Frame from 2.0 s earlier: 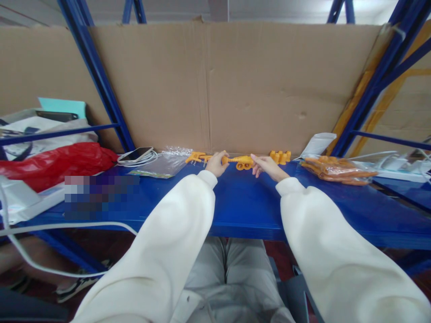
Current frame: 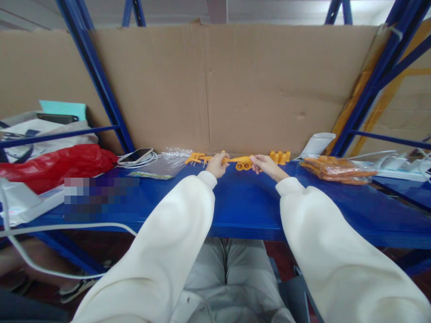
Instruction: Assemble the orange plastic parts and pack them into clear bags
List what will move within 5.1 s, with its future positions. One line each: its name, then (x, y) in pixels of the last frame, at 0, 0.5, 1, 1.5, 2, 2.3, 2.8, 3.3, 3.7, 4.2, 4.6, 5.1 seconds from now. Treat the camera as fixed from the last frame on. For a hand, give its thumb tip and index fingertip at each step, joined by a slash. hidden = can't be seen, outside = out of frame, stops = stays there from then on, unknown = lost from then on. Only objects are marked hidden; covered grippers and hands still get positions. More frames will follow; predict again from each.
left hand: (227, 165)/(228, 160) (234, 169)/(235, 164) (233, 167)/(235, 161) (236, 166)/(237, 161) (236, 164)/(237, 159) (237, 166)/(238, 161) (236, 164)/(237, 159) (238, 167)/(238, 162) (235, 164)/(238, 159) (235, 166)/(237, 162) (237, 166)/(238, 162) (237, 162)/(239, 158)
right hand: (245, 155)/(252, 164) (252, 155)/(252, 162) (249, 153)/(252, 165) (255, 152)/(254, 160) (253, 149)/(256, 160) (256, 151)/(255, 161) stops

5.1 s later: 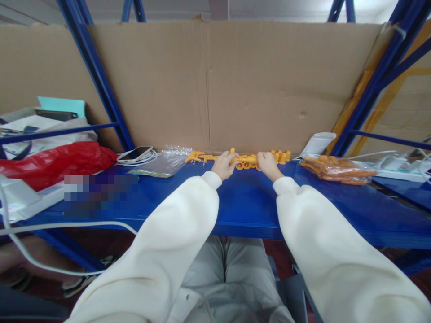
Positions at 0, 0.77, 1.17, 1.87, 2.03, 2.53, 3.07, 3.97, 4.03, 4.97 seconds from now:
orange plastic shaft with T-handle: (246, 159) (239, 156) (252, 148) (253, 159) stops
clear plastic bag with colorful header: (164, 162) (164, 162) (164, 162) (164, 162) (164, 162) (164, 162) (164, 162) (164, 162) (164, 162) (203, 163)
left hand: (237, 161)/(239, 157) (228, 160)/(230, 154) (228, 166)/(231, 152) (230, 171)/(234, 167) (230, 171)/(234, 168) (228, 170)/(232, 166) (227, 170)/(231, 166) (179, 168)/(178, 167) (178, 167)/(178, 167) unknown
right hand: (256, 151)/(256, 162) (245, 155)/(248, 155) (254, 156)/(255, 149) (256, 161)/(253, 158) (254, 162)/(251, 160) (249, 169)/(245, 161) (247, 172)/(243, 162) (248, 172)/(244, 163) (248, 172)/(244, 164) (248, 173)/(244, 169)

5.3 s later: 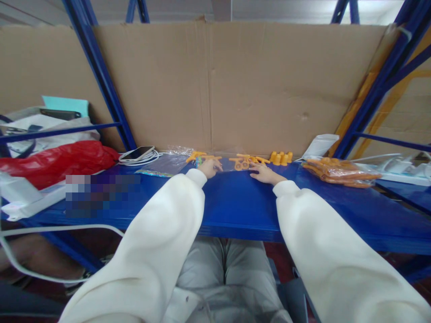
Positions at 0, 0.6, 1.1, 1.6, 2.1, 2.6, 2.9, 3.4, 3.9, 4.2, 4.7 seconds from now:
orange plastic shaft with T-handle: (254, 160) (254, 160) (254, 160) (256, 162) (251, 147) (246, 162) (246, 163) (240, 168) (239, 168) (238, 168) (235, 170)
clear plastic bag with colorful header: (219, 164) (214, 164) (214, 164) (215, 165) (210, 166) (210, 166) (210, 167) (204, 166) stops
left hand: (215, 169)/(222, 171) (206, 170)/(210, 171) (207, 169)/(208, 169) (207, 169)/(209, 169) (224, 169)/(230, 163) (227, 175)/(227, 178) (225, 174)/(224, 176) (232, 178)/(225, 178) (230, 178)/(221, 181) (226, 174)/(227, 176) (227, 174)/(226, 176)
right hand: (248, 174)/(244, 171) (255, 171)/(251, 171) (253, 171)/(250, 168) (255, 169)/(257, 165) (257, 155)/(256, 148) (252, 162)/(247, 158) (252, 161)/(248, 160) (247, 165)/(243, 165) (246, 165)/(242, 164) (241, 164)/(241, 162) (233, 171)/(238, 167)

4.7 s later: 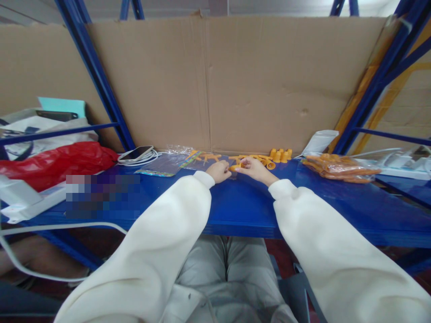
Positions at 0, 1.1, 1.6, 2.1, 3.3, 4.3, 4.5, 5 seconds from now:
orange plastic shaft with T-handle: (235, 168) (226, 171) (216, 170) (222, 169) (215, 169) stops
clear plastic bag with colorful header: (205, 164) hidden hidden (219, 164) stops
right hand: (232, 169)/(237, 165) (230, 173)/(231, 170) (224, 177)/(223, 173) (229, 167)/(230, 168) (220, 173)/(223, 171) (216, 174)/(220, 170) (215, 172)/(219, 171) (215, 175)/(222, 175)

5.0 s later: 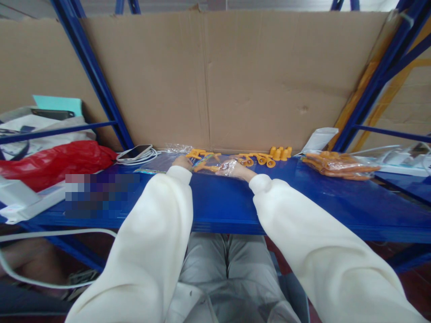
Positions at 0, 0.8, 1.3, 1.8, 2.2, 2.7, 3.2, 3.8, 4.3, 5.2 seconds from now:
orange plastic shaft with T-handle: (210, 169) (212, 171) (216, 173) (216, 175) (217, 174) (217, 174) (217, 174) (217, 174) (221, 177) (220, 177)
clear plastic bag with colorful header: (217, 165) (223, 168) (223, 165) (223, 169) (224, 167) (226, 168) (226, 167) (226, 168) (230, 171) (230, 171)
orange plastic shaft: (255, 157) (255, 157) (255, 157) (255, 157) (255, 157) (255, 157) (255, 156) (256, 156) (257, 157) (262, 142)
left hand: (192, 170)/(193, 169) (207, 163)/(212, 162) (214, 157)/(220, 154) (220, 160)/(221, 155) (221, 159)/(218, 156) (219, 159)/(217, 157) (220, 159)/(217, 157) (220, 160)/(217, 157) (226, 162)/(221, 157) (224, 161)/(223, 157)
right hand: (213, 174)/(220, 173) (214, 175)/(216, 173) (214, 174)/(215, 173) (215, 176)/(219, 177) (228, 172)/(216, 172) (255, 150)/(248, 151) (255, 160)/(259, 156) (253, 162)/(256, 160) (254, 160)/(260, 156) (272, 136)/(268, 139)

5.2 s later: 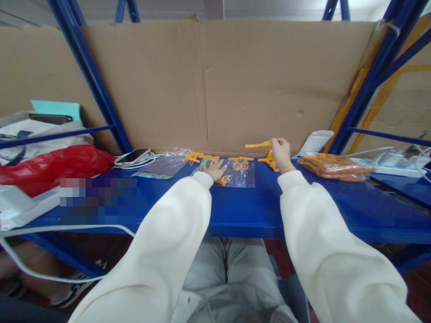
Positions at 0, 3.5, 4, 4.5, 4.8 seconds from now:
orange plastic shaft: (263, 145) (230, 170) (225, 170) stops
right hand: (271, 140)/(267, 142) (228, 177)/(225, 172) (259, 158)/(253, 152) (248, 169)/(243, 163) (251, 168)/(245, 166)

